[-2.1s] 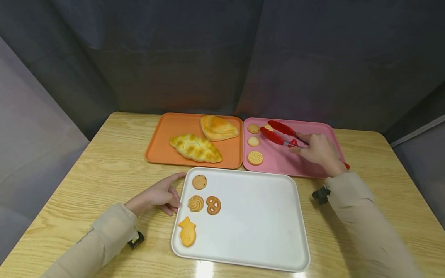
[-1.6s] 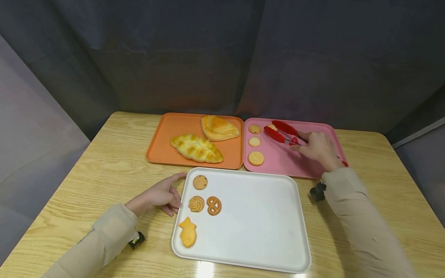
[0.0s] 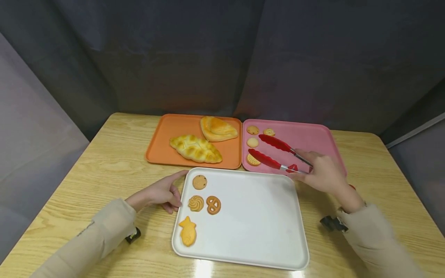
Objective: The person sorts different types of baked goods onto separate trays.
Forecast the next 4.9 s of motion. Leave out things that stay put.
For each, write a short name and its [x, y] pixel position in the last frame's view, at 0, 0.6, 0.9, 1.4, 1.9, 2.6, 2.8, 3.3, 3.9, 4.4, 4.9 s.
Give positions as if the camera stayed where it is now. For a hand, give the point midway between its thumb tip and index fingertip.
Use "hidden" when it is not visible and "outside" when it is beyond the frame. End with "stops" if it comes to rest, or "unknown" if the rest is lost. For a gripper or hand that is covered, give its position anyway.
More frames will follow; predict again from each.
red and steel tongs: [294, 161] [291, 181] [288, 192] [277, 205] [265, 207] [256, 202] [256, 201] [258, 199] [267, 193] [280, 184] [292, 175]
pretzel-shaped cookie: [213, 205] [213, 205] [213, 205] [213, 205] [213, 205] [213, 205] [214, 204] [214, 200] [222, 190] [236, 174] [250, 160]
right hand: [295, 163] [291, 182] [288, 193] [276, 205] [267, 207] [258, 203] [258, 203] [260, 201] [269, 195] [281, 186] [293, 176]

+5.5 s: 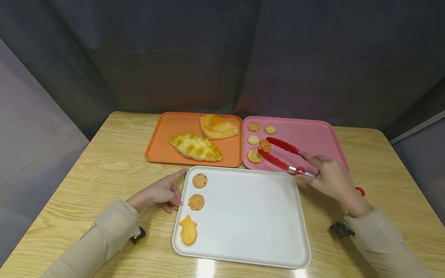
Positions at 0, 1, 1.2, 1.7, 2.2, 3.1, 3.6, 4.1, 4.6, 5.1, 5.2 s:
red and steel tongs: [302, 163] [303, 155] [303, 156] [302, 157] [295, 162] [271, 174] [260, 183] [249, 194] [241, 201] stops
pretzel-shaped cookie: [264, 146] [271, 139] stops
right hand: [304, 165] [304, 157] [304, 157] [303, 157] [297, 163] [272, 176] [261, 184] [251, 195] [243, 201] stops

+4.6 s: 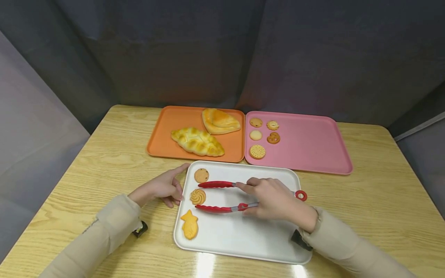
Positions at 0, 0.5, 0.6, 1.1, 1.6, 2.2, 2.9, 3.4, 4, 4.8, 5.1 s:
red and steel tongs: [243, 197] [240, 196] [240, 196] [244, 195] [251, 194] [270, 186] [298, 173] [311, 171] [317, 166] [292, 172] [276, 175]
swirl butter cookie: [197, 197] [197, 197] [198, 196] [200, 193] [205, 189] [224, 174] [253, 153] [270, 151] [277, 151] stops
right hand: [245, 197] [243, 197] [243, 197] [246, 197] [252, 194] [271, 186] [299, 174] [312, 173] [317, 169] [293, 173] [277, 176]

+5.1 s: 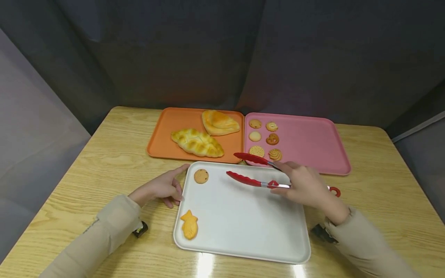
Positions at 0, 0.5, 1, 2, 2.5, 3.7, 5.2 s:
red and steel tongs: [275, 175] [254, 178] [241, 177] [238, 179] [250, 174] [290, 153] [312, 135]
round chocolate chip cookie: [201, 176] [201, 176] [201, 176] [201, 176] [212, 168] [255, 138] [288, 122]
right hand: [276, 176] [257, 180] [246, 179] [242, 181] [252, 176] [292, 156] [313, 142]

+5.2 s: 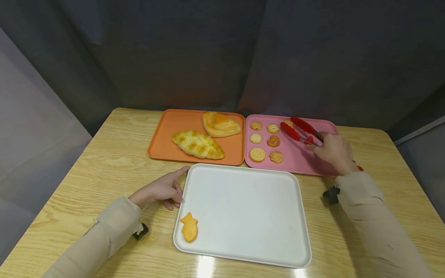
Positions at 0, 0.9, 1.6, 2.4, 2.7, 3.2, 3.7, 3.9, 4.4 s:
red and steel tongs: [313, 137] [313, 144] [303, 158] [278, 180] [268, 189] [254, 205] [243, 215] [239, 216] [232, 217]
right hand: [314, 144] [316, 149] [305, 161] [280, 182] [271, 190] [257, 204] [246, 214] [242, 215] [236, 216]

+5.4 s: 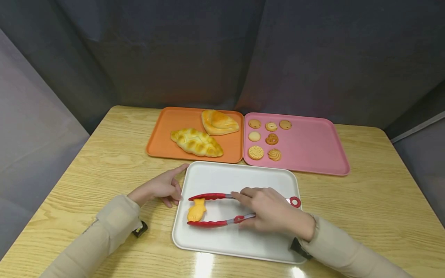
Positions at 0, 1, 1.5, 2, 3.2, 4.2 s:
red and steel tongs: [237, 208] [260, 190] [280, 178] [297, 169] [316, 155] [340, 181]
fish-shaped cookie: [197, 210] [218, 183] [241, 164] [262, 150] [293, 135] [293, 138]
right hand: [241, 207] [262, 190] [282, 179] [300, 171] [318, 160] [338, 184]

